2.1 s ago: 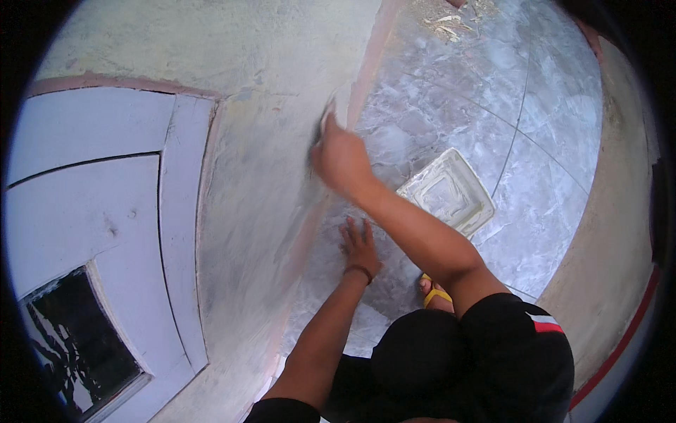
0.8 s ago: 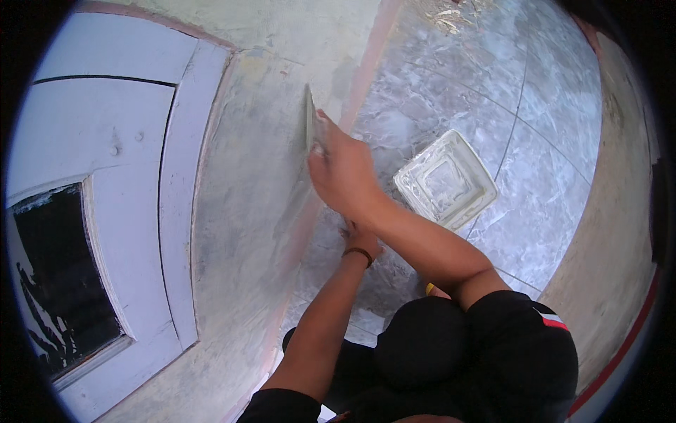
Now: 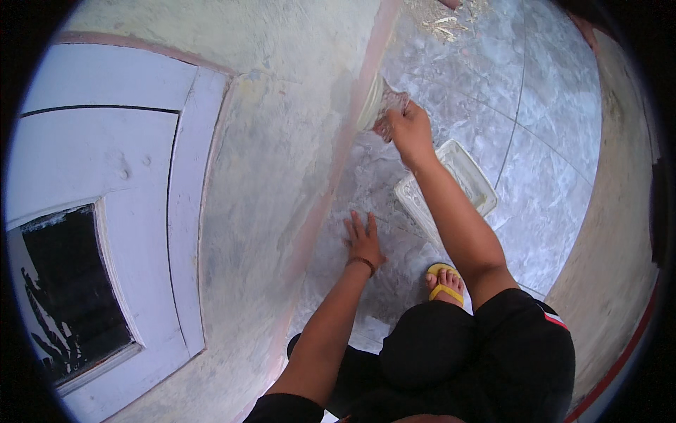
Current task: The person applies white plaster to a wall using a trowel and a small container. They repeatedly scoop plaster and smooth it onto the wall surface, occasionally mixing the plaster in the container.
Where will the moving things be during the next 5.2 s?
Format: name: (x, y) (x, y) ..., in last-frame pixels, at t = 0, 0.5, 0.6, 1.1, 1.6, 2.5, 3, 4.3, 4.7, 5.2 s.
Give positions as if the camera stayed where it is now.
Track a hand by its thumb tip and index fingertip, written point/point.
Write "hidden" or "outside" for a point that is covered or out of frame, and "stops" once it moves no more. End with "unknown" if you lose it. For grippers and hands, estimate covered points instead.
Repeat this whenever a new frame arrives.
reddish plaster scraper: (382, 107) (354, 48) (389, 30) (361, 91) (389, 83) (523, 199) (475, 215) (440, 230) (429, 251) (430, 249)
square plastic plaster container: (448, 191) (448, 191) (448, 191) (448, 191) (448, 191) (450, 208) (455, 256) (448, 263) (442, 253) (441, 252)
right hand: (384, 110)/(376, 106) (358, 51)/(363, 53) (388, 47)/(389, 52) (355, 91)/(358, 90) (390, 79)/(386, 81) (535, 208)/(529, 196) (486, 223)/(485, 212) (460, 236)/(445, 227) (447, 261)/(434, 252) (444, 261)/(433, 251)

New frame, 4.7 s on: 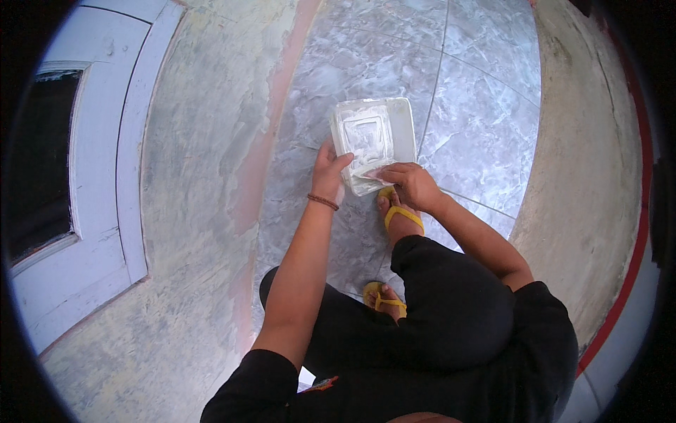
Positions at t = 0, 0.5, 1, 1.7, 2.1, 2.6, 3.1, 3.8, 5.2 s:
reddish plaster scraper: (374, 173) (374, 171) (371, 175) (388, 151) (404, 122) (444, 80) (343, 25) outside outside
square plastic plaster container: (373, 143) (372, 144) (381, 147) (367, 142) (340, 129) (340, 121) (367, 85) stops
left hand: (352, 156)/(343, 134) (349, 157)/(340, 135) (356, 158)/(345, 130) (338, 152)/(333, 134) (330, 155)/(325, 147) (342, 143)/(335, 138) (343, 170)/(315, 147) (348, 169)/(319, 134) (347, 170)/(321, 137)
right hand: (394, 182)/(379, 174) (391, 181)/(377, 173) (387, 176)/(374, 172) (404, 149)/(391, 145) (420, 120)/(410, 110) (463, 81)/(450, 64) (356, 22)/(347, 16) (312, 5)/outside outside

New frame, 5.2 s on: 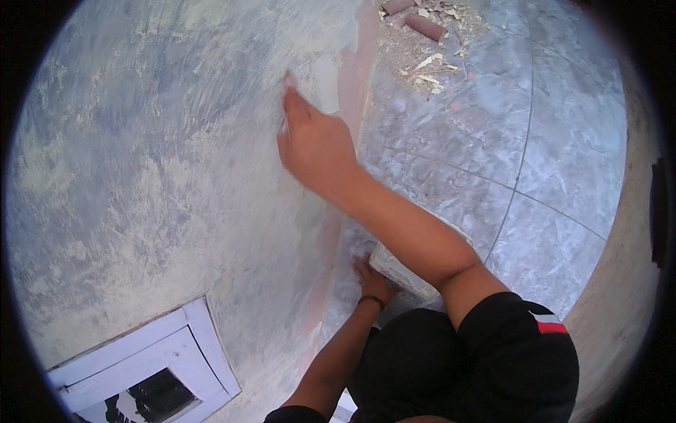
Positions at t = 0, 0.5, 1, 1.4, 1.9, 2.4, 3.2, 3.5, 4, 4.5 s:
reddish plaster scraper: (288, 97) (321, 112) (293, 208) (210, 293) (468, 221) (471, 228) hidden hidden hidden hidden
square plastic plaster container: (420, 257) (420, 257) (420, 257) (420, 257) (420, 257) (405, 262) outside hidden hidden hidden
left hand: (401, 287)/(379, 252) (400, 288)/(374, 254) (403, 287)/(379, 252) (402, 289)/(381, 253) (385, 269)/(379, 262) (387, 276)/(375, 269) outside unknown
right hand: (292, 128)/(296, 87) (336, 135)/(330, 106) (313, 208)/(295, 177) (276, 248)/(238, 226) (474, 224)/(469, 213) (482, 240)/(480, 225) unknown

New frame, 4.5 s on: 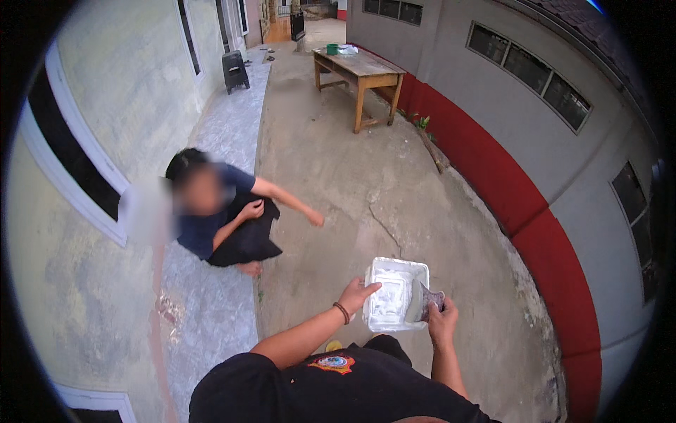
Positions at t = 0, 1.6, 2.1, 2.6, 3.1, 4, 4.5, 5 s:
reddish plaster scraper: (424, 302) (381, 85) (370, 71) stops
square plastic plaster container: (397, 294) (373, 91) (363, 74) stops
blue and white packet: hidden (357, 48) (357, 48) (357, 48) (359, 51) (375, 56) (379, 60) (380, 65)
left hand: (378, 284)/(368, 282) (361, 96)/(361, 101) (354, 81)/(354, 84) (359, 84)/(357, 89) (362, 87)/(359, 89) (375, 67)/(373, 69) (378, 68)/(377, 72) (377, 70)/(378, 74)
right hand: (431, 305)/(431, 304) (438, 125)/(439, 126) (389, 76)/(389, 77) (356, 60)/(358, 61) (361, 60)/(361, 59) (379, 65)/(375, 64) (378, 68)/(377, 69) (375, 71)/(374, 73)

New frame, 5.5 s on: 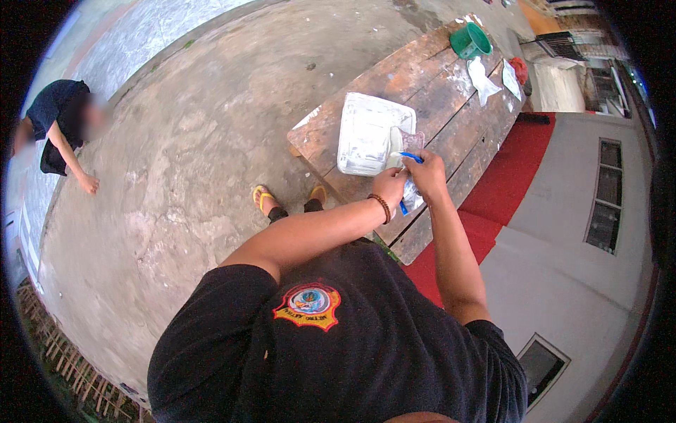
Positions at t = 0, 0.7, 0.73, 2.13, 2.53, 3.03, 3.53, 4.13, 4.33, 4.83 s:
reddish plaster scraper: (406, 144) (406, 144) (406, 144) (393, 148) (401, 136) (348, 122) (248, 169) (218, 182) (217, 167) (228, 138)
square plastic plaster container: (375, 134) (375, 134) (375, 134) (365, 141) (370, 140) (306, 154) (241, 182) (199, 198) (201, 201) (196, 207)
blue and white packet: (410, 185) (409, 192) (409, 191) (451, 175) (447, 187) stops
left hand: (405, 171)/(408, 176) (406, 175)/(406, 186) (406, 175)/(407, 185) (329, 146)/(324, 139) (338, 162)/(326, 130) (305, 190)/(266, 150) (257, 220)/(214, 182) (234, 235)/(185, 197) (228, 234)/(180, 200) (224, 241)/(178, 203)
right hand: (405, 160)/(407, 158) (413, 165)/(415, 165) (414, 164)/(417, 164) (454, 181)/(456, 182) (418, 154)/(421, 147) (353, 139)/(356, 130) (266, 181)/(264, 166) (234, 188)/(234, 172) (229, 191)/(229, 178) (230, 165)/(233, 146)

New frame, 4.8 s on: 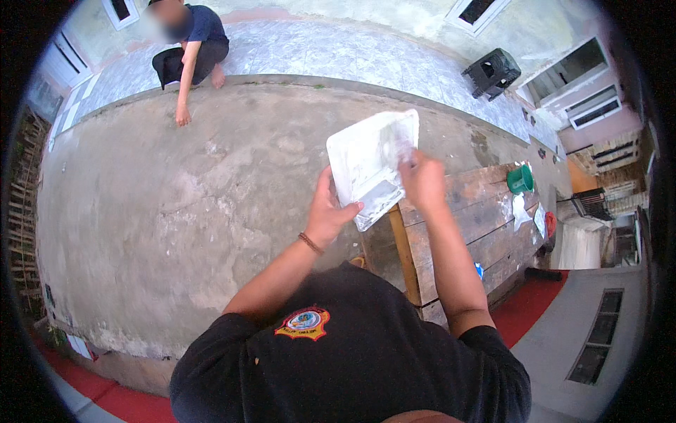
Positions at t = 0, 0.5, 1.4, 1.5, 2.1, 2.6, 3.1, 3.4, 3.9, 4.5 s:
reddish plaster scraper: (400, 150) (410, 159) (383, 144) (382, 155) (382, 190) (392, 148) (416, 141) (417, 150) (452, 155) (443, 168)
square plastic plaster container: (372, 166) (366, 156) (389, 166) (390, 174) (385, 163) (387, 158) (394, 154) (383, 147) (368, 145) (373, 167)
left hand: (360, 203)/(340, 162) (353, 188)/(333, 154) (348, 190)/(346, 150) (347, 190)/(348, 152) (346, 183)/(340, 142) (359, 182)/(336, 136) (377, 189)/(350, 139) (367, 178)/(338, 135) (324, 149)/(327, 134) (319, 150)/(342, 149)
right hand: (403, 160)/(405, 155) (409, 169)/(407, 167) (410, 159)/(395, 148) (406, 164)/(391, 153) (399, 205)/(384, 196) (413, 180)/(406, 162) (416, 156)/(414, 146) (415, 164)/(412, 155) (465, 174)/(467, 162) (459, 180)/(460, 182)

